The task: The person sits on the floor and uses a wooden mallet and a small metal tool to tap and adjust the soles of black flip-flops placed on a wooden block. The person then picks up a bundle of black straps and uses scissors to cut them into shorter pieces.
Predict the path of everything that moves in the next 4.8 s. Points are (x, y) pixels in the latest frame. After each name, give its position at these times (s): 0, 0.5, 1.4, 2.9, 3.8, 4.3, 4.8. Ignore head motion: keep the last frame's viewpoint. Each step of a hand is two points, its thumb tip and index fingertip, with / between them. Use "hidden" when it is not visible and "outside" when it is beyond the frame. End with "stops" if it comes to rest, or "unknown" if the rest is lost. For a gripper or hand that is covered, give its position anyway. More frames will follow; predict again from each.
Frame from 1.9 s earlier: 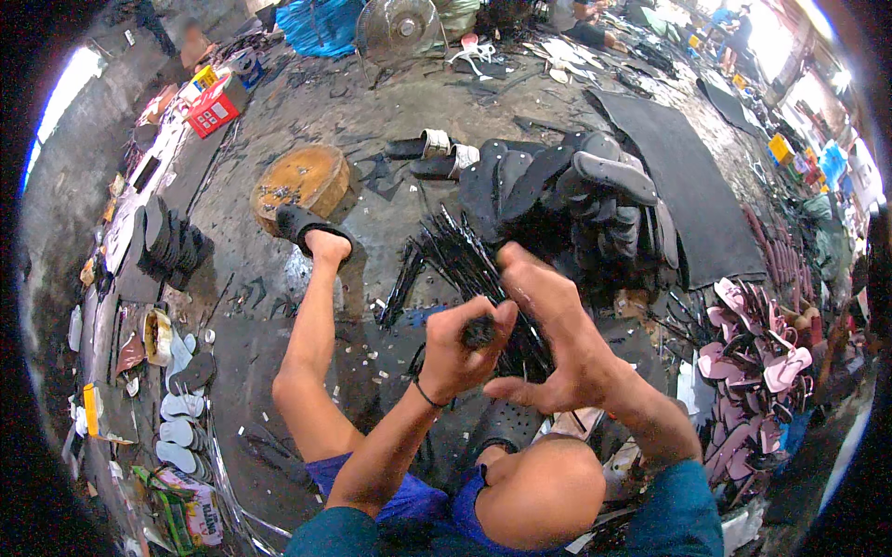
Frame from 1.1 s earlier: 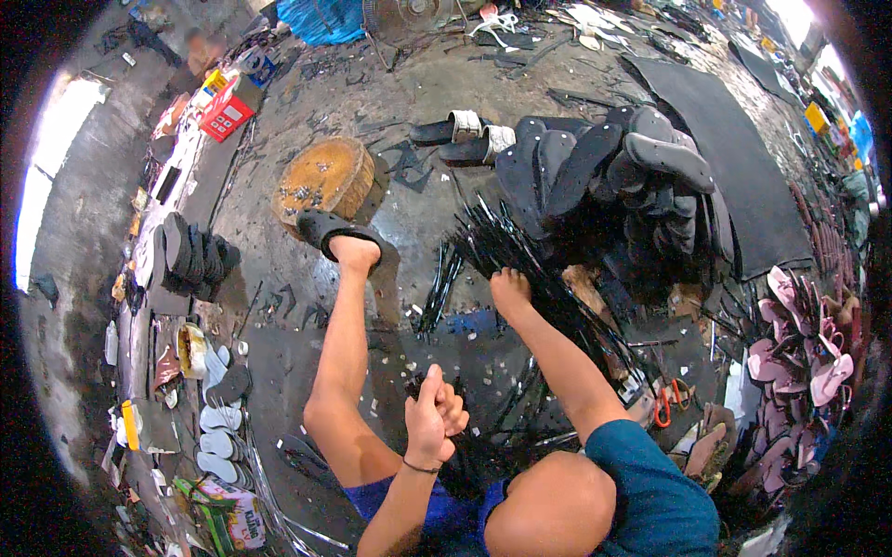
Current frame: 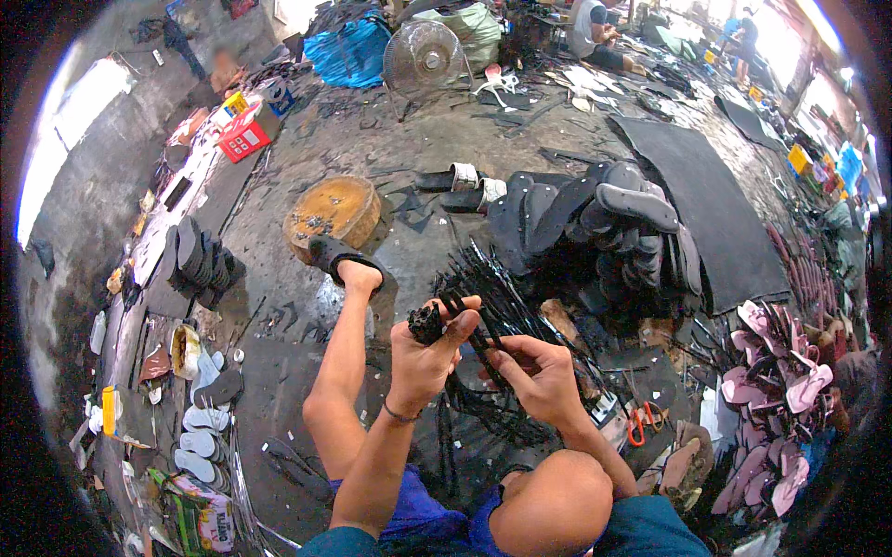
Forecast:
bundle of black straps: (443, 348) (453, 348) (389, 369) (426, 341) (436, 336) (428, 348) (300, 381)
left hand: (474, 316)/(471, 317) (486, 324)/(482, 310) (291, 298)/(326, 304) (455, 302)/(456, 291) (481, 333)/(462, 282) (461, 317)/(467, 327) (168, 319)/(199, 332)
right hand: (494, 355)/(491, 343) (488, 354)/(489, 334) (480, 410)/(481, 422) (486, 354)/(479, 342) (481, 370)/(474, 364) (471, 369)/(464, 366) (494, 404)/(497, 391)

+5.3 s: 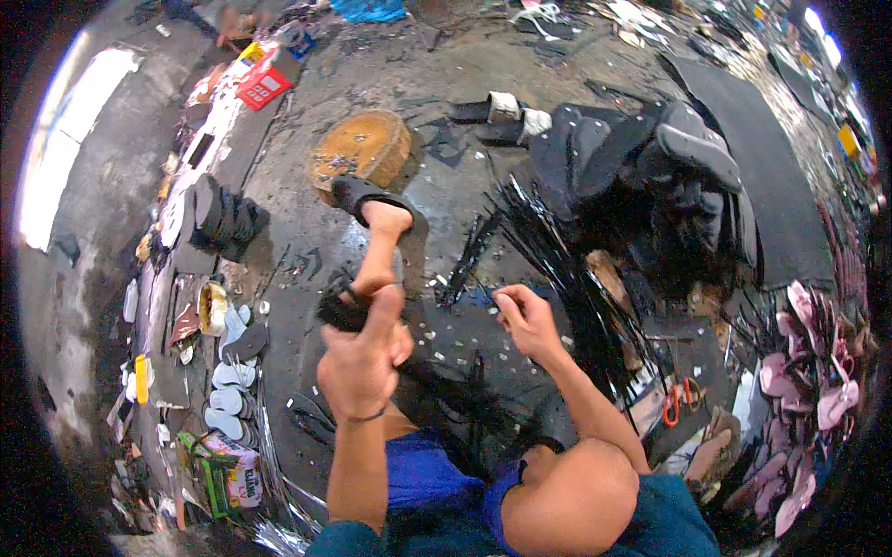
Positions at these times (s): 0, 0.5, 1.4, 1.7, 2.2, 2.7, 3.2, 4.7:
bundle of black straps: (404, 365) (446, 330) (452, 328) (499, 336) (365, 376) (465, 341) (480, 305) (488, 305)
left hand: (394, 288)/(384, 279) (460, 264)/(452, 267) (489, 278)/(483, 295) (522, 317)/(508, 309) (280, 292)/(304, 325) (498, 279)/(493, 289) (505, 252)/(508, 241) (532, 277)/(516, 238)
right hand: (499, 299)/(496, 300) (514, 351)/(505, 342) (549, 333)/(561, 284) (493, 412)/(483, 292) (503, 296)/(510, 284) (562, 246)/(565, 240) (533, 308)/(529, 286) (530, 305)/(528, 284)

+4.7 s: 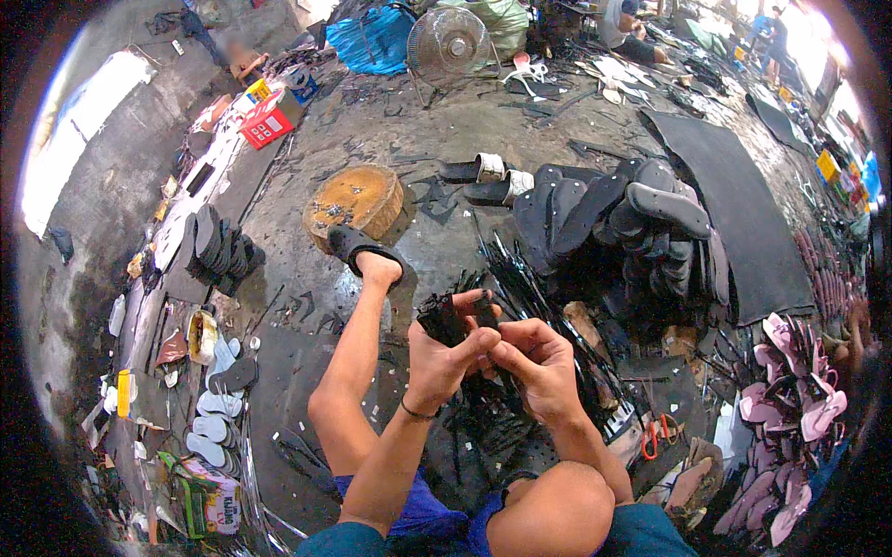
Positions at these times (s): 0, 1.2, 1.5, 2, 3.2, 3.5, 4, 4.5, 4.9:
bundle of black straps: (460, 348) (442, 456) (429, 447) (433, 428) (495, 381) (490, 382) (484, 377) (474, 382) (475, 389)
orange-handled scissors: (658, 433) (658, 433) (658, 433) (658, 433) (658, 433) (655, 435) (592, 446) (497, 423) (500, 430)
left hand: (496, 324)/(483, 293) (397, 384)/(403, 409) (407, 386)/(407, 389) (413, 373)/(422, 388) (480, 420)/(478, 410) (477, 416)/(470, 420) (468, 389)/(464, 398) (460, 391)/(462, 400) (462, 402)/(460, 410)
right hand: (496, 348)/(494, 331) (507, 420)/(524, 411) (465, 403)/(467, 394) (430, 405)/(429, 403) (574, 384)/(573, 366) (650, 441)/(662, 428) (581, 434)/(578, 452) (478, 418)/(487, 434) (481, 422)/(500, 444)

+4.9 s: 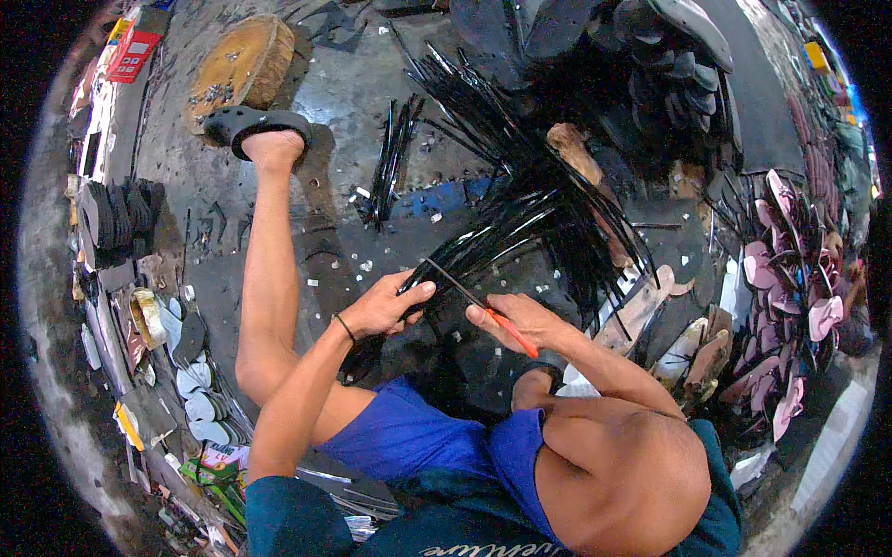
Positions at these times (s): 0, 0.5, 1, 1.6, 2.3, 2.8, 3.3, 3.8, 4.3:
bundle of black straps: (446, 265) (464, 280) (465, 288) (471, 296) (477, 310) (474, 329) (372, 286) (419, 296) (382, 170)
orange-handled scissors: (492, 316) (502, 328) (501, 334) (495, 340) (497, 345) (508, 354) (675, 274) (684, 277) (684, 277)
bunch of black strap pieces: hidden hidden hidden hidden hidden hidden (510, 265) (489, 275) (533, 194)
left hand: (434, 289)/(433, 296) (447, 309)/(444, 317) (440, 309)/(443, 318) (449, 323)/(453, 327) (453, 329)/(453, 336) (460, 333)/(456, 345) (382, 252)/(385, 254) (428, 300)/(390, 287) (384, 185)/(362, 185)
right hand: (467, 315)/(494, 327) (475, 325)/(506, 348) (476, 331)/(510, 354) (469, 337)/(503, 360) (475, 342)/(512, 370) (485, 351)/(512, 375) (669, 265)/(688, 255) (483, 262)/(471, 252) (489, 215)/(498, 203)

